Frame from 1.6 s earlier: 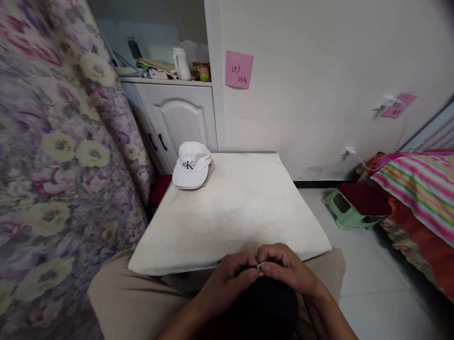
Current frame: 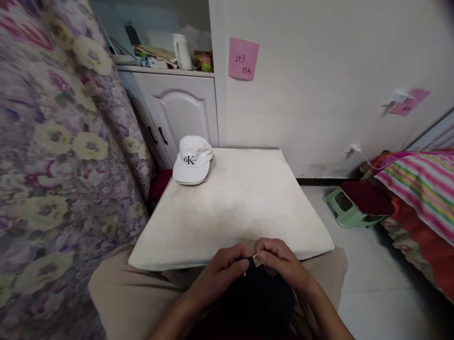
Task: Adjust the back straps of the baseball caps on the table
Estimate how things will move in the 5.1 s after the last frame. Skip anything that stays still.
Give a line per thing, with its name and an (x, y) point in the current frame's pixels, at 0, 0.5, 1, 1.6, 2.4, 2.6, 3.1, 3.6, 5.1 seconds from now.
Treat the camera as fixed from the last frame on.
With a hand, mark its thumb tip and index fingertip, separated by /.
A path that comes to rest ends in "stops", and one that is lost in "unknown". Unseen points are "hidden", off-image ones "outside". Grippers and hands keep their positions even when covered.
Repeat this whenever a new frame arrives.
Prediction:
right hand: (256, 255)/(264, 266) (255, 258)/(262, 269) (254, 258)/(263, 268) (254, 257)/(263, 268) (254, 255)/(261, 267) (255, 255)/(262, 267) (255, 257)/(263, 268) (256, 248)/(265, 267) (258, 246)/(264, 264)

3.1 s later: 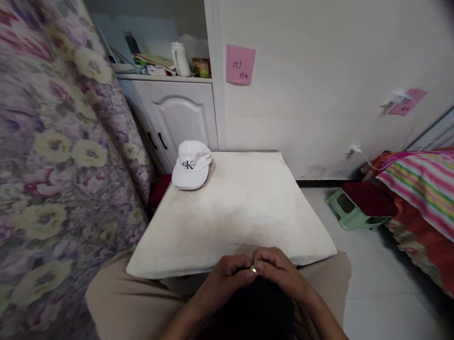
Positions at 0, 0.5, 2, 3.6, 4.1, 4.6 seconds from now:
navy baseball cap: (260, 306) (258, 304) (259, 303) (261, 294) (260, 278) (255, 274)
right hand: (254, 265)/(262, 276) (255, 255)/(265, 275) (257, 253)/(264, 271) (279, 238)/(279, 252) (278, 227)/(276, 232) (272, 231)/(270, 234)

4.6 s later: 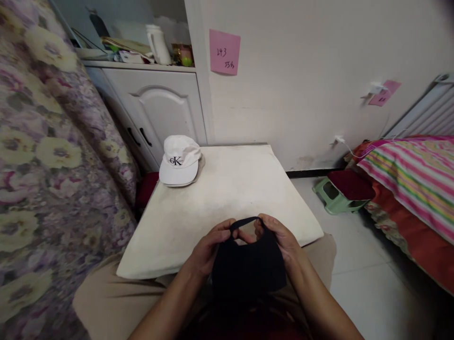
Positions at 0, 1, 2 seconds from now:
navy baseball cap: (248, 263) (235, 243) (237, 224)
left hand: (231, 234)/(233, 236) (203, 197)/(207, 194) unknown
right hand: (263, 221)/(262, 225) (260, 248)/(254, 244) (262, 244)/(255, 230)

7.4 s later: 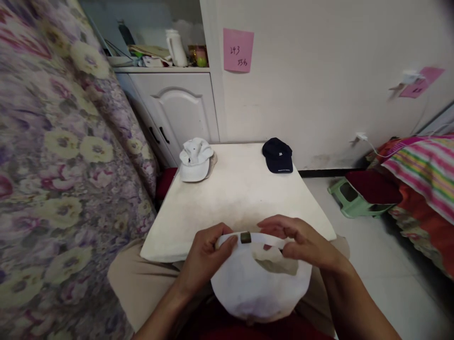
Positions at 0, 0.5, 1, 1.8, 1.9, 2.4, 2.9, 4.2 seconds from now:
white baseball cap with CK logo: (260, 280) (254, 265) (252, 259) (245, 262) stops
left hand: (238, 236)/(233, 247) (237, 229)/(236, 237) (244, 235)/(241, 243) (236, 242)/(236, 245) (236, 239)/(236, 243) (233, 245)/(238, 242) (239, 241)/(240, 244) (239, 242)/(237, 248)
right hand: (278, 253)/(261, 228) (258, 235)/(255, 227) (248, 242)/(243, 229) (242, 243)/(240, 237) (244, 240)/(240, 233) (247, 237)/(239, 228) (244, 241)/(237, 231) (241, 248)/(241, 238)

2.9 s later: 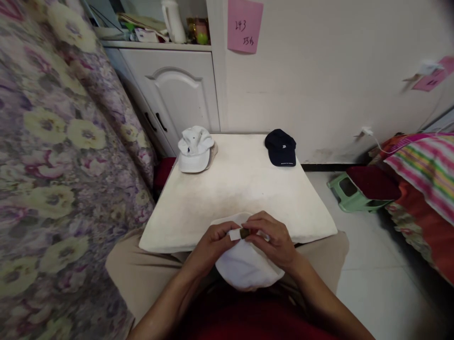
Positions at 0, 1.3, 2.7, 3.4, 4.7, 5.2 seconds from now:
right hand: (248, 237)/(241, 227) (245, 244)/(244, 233) (253, 224)/(256, 228) (253, 228)/(254, 232) stops

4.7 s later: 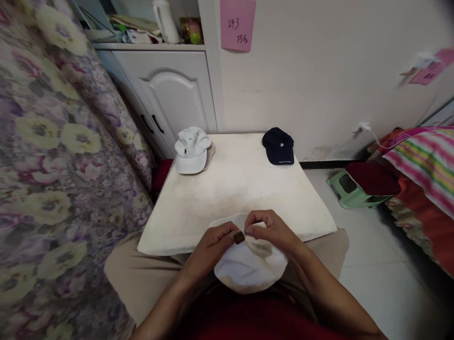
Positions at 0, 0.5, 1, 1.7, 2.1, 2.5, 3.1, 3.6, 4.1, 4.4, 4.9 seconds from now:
white baseball cap with CK logo: (249, 258) (249, 257) (249, 259) (250, 259) (250, 259) (250, 260) (251, 260) (252, 260) (247, 260) (245, 245) (235, 231)
left hand: (241, 233)/(240, 245) (240, 231)/(239, 243) (243, 238)/(240, 245) (242, 240)/(240, 248) (242, 240)/(238, 248) (242, 240)/(239, 249) (237, 231)/(234, 252) (247, 245)/(241, 251) (234, 234)/(233, 238) (224, 216)/(225, 219) (200, 200)/(210, 202)
right hand: (246, 232)/(248, 234) (248, 228)/(251, 236) (248, 232)/(252, 240) (246, 236)/(253, 244) (247, 238)/(252, 242) (244, 240)/(249, 243) (240, 246)/(247, 242) (244, 240)/(249, 241) (270, 210)/(271, 208) (269, 197)/(262, 204) (265, 222)/(257, 211)

